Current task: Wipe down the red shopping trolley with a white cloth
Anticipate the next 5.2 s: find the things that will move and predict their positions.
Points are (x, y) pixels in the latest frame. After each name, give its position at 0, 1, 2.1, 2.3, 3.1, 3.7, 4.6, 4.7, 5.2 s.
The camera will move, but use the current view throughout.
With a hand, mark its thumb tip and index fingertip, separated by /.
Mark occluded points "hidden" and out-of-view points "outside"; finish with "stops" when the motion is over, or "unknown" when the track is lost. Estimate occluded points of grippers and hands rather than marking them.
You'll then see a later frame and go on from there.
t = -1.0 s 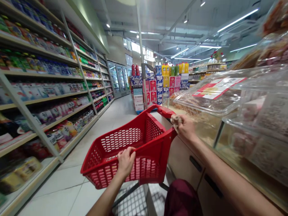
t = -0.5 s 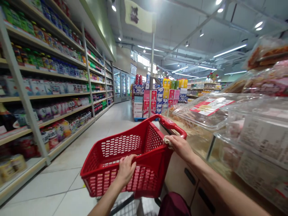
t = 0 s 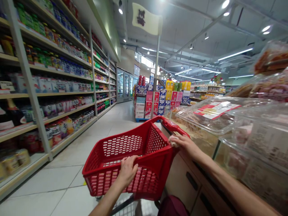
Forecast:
white cloth: (173, 144) (178, 147) (176, 139) (162, 148) (164, 148) (187, 136) (166, 166) (164, 174) (171, 156)
left hand: (136, 164)/(139, 158) (134, 167)/(140, 158) (133, 169)/(140, 158) (133, 169)/(140, 158) (131, 170)/(139, 158) (132, 173)/(137, 157) unknown

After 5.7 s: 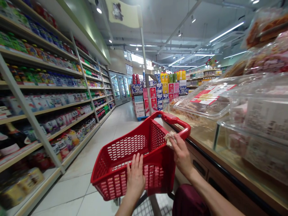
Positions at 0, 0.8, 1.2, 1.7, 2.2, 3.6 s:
red shopping trolley: (140, 156) (143, 156) (144, 159) (146, 160) (143, 159) (143, 155)
white cloth: (170, 139) (142, 163) (121, 176) (107, 201) (115, 185) (146, 171)
left hand: (139, 175)/(142, 156) (119, 185)/(124, 166) (100, 194)/(107, 173) (90, 202)/(99, 177) (112, 196)/(113, 201) (122, 180)/(127, 161)
right hand: (176, 153)/(170, 144) (147, 176)/(140, 170) (124, 189)/(117, 185) (110, 202)/(101, 200) (120, 184)/(115, 173) (146, 177)/(139, 172)

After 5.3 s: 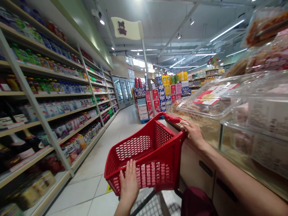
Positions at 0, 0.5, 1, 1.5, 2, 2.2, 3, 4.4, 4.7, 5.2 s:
white cloth: (182, 124) (180, 127) (177, 131) (170, 136) (167, 139) (147, 154) (162, 141) (157, 146) (184, 127) (173, 134)
right hand: (183, 131)/(178, 127) (181, 136)/(175, 132) (179, 140)/(172, 135) (173, 144)/(166, 138) (170, 146)/(162, 141) (153, 156)/(146, 153) (166, 148)/(158, 144) (164, 150)/(156, 147) (186, 135)/(180, 129) (175, 142)/(169, 137)

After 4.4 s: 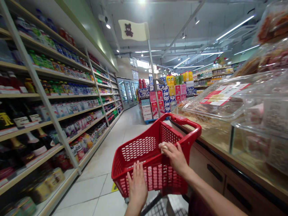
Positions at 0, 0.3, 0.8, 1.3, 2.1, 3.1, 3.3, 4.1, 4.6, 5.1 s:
white cloth: (162, 147) (191, 128) (179, 135) (176, 136) (155, 152) (148, 157) (139, 162) (151, 159) (147, 159) (139, 161)
left hand: (140, 181)/(141, 164) (140, 182)/(141, 163) (140, 181)/(141, 163) (140, 181)/(141, 163) (139, 182)/(142, 163) (142, 163)/(145, 157) (137, 166)/(141, 160) (151, 162)/(152, 156) (144, 166)/(148, 160) (139, 169)/(142, 162)
right hand: (170, 151)/(162, 147) (193, 137)/(186, 130) (182, 144)/(175, 138) (181, 145)/(173, 139) (164, 155)/(155, 152) (167, 157)/(161, 149) (165, 157)/(161, 150) stops

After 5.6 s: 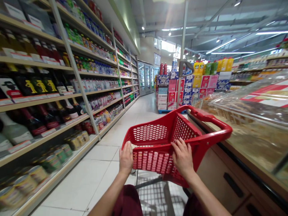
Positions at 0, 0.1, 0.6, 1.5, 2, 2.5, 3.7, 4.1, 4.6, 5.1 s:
red shopping trolley: (168, 145) (168, 145) (168, 145) (169, 145) (163, 139) (159, 139) (156, 136) (158, 137) (156, 135) (157, 134)
white cloth: (132, 146) (147, 146) (146, 145) (133, 147) (137, 147) (157, 157) (151, 156) (154, 157) (163, 159) (166, 159)
left hand: (134, 151)/(134, 142) (144, 153)/(147, 144) (142, 155)/(147, 145) (129, 152)/(134, 144) (131, 151)/(136, 145) (150, 166)/(157, 160) (143, 160)/(150, 153) (146, 161)/(153, 154) (153, 162)/(162, 155) (157, 163)/(165, 156)
right hand: (175, 151)/(171, 143) (175, 151)/(171, 143) (175, 151)/(171, 143) (174, 152)/(171, 143) (174, 145)/(170, 135) (170, 150)/(165, 140) (169, 152)/(166, 149) (174, 152)/(171, 147) (173, 152)/(169, 145) (173, 151)/(169, 145)

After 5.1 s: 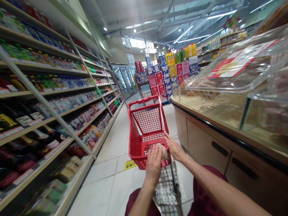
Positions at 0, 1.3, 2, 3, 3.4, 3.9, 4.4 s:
white cloth: (163, 151) (150, 154) (164, 150) (147, 168) (140, 157) (158, 162) (161, 151)
left hand: (156, 159)/(161, 149) (146, 160)/(151, 150) (159, 159)/(165, 152) (142, 165)/(150, 159) (134, 160)/(141, 149) (135, 156)/(142, 151) (146, 157)/(150, 146)
right hand: (167, 142)/(162, 137) (166, 142)/(163, 136) (168, 141)/(165, 136) (152, 169)/(146, 158) (146, 164)/(141, 164) (157, 164)/(151, 163) (165, 156)/(158, 153)

